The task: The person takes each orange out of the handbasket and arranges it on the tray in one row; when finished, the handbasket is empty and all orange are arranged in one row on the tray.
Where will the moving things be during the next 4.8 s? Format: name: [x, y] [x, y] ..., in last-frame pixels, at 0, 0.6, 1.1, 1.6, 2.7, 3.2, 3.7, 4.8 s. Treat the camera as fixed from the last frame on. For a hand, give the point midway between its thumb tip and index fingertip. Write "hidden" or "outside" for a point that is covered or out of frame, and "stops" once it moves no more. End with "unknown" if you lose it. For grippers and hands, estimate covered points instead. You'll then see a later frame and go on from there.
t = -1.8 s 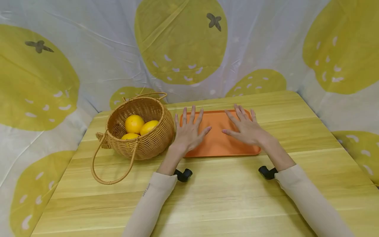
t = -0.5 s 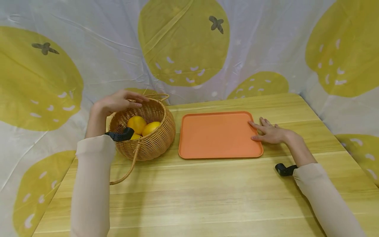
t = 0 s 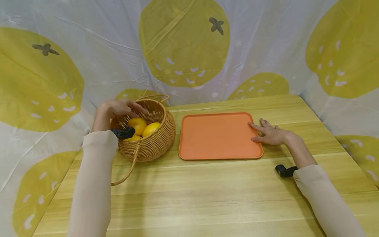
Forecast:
orange: [137, 126] [139, 126] [142, 124] [144, 125] [146, 125] [142, 121] [141, 105] [197, 102]
left hand: [139, 115] [136, 123] [140, 120] [142, 120] [146, 122] [143, 117] [138, 100] [198, 99]

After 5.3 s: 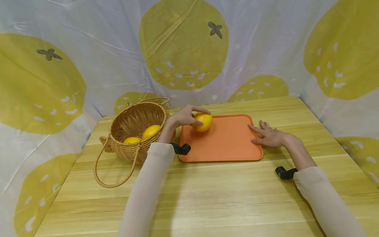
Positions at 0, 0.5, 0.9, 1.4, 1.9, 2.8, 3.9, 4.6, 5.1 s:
orange plastic tray: [220, 138] [220, 138] [220, 138] [220, 138] [220, 138] [220, 138] hidden [228, 138] [228, 138]

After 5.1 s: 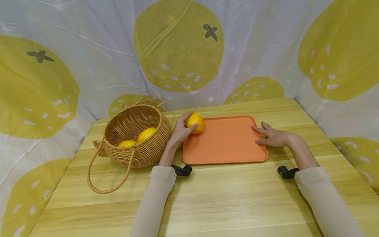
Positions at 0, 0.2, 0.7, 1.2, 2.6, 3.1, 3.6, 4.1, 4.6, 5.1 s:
orange: [194, 123] [194, 123] [195, 123] [197, 122] [206, 121] stops
left hand: [193, 118] [192, 118] [192, 118] [193, 116] [144, 108] [145, 128] [147, 130] [145, 128] stops

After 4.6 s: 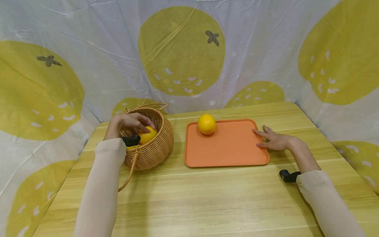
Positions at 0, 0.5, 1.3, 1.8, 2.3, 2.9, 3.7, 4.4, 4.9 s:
orange: [147, 135] [146, 135] [145, 132] [143, 127] [149, 101] [178, 98] [190, 115] [194, 124] [195, 125]
left hand: [148, 131] [147, 130] [146, 127] [144, 122] [148, 94] [177, 91] [188, 110] [191, 120] [192, 120]

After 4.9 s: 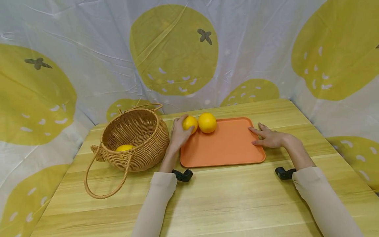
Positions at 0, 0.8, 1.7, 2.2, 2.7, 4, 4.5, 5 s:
left hand: [187, 120] [187, 121] [187, 120] [187, 119] [187, 119] [152, 96] [134, 125] [128, 139]

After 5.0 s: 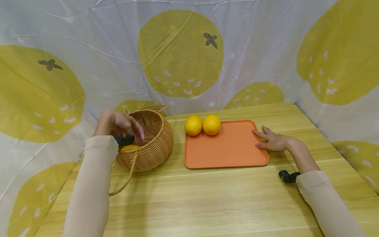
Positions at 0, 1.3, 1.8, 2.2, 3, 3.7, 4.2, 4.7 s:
orange: [130, 148] [136, 146] [137, 145] [139, 143] [141, 140] stops
left hand: [134, 139] [137, 141] [136, 141] [137, 141] [140, 135] stops

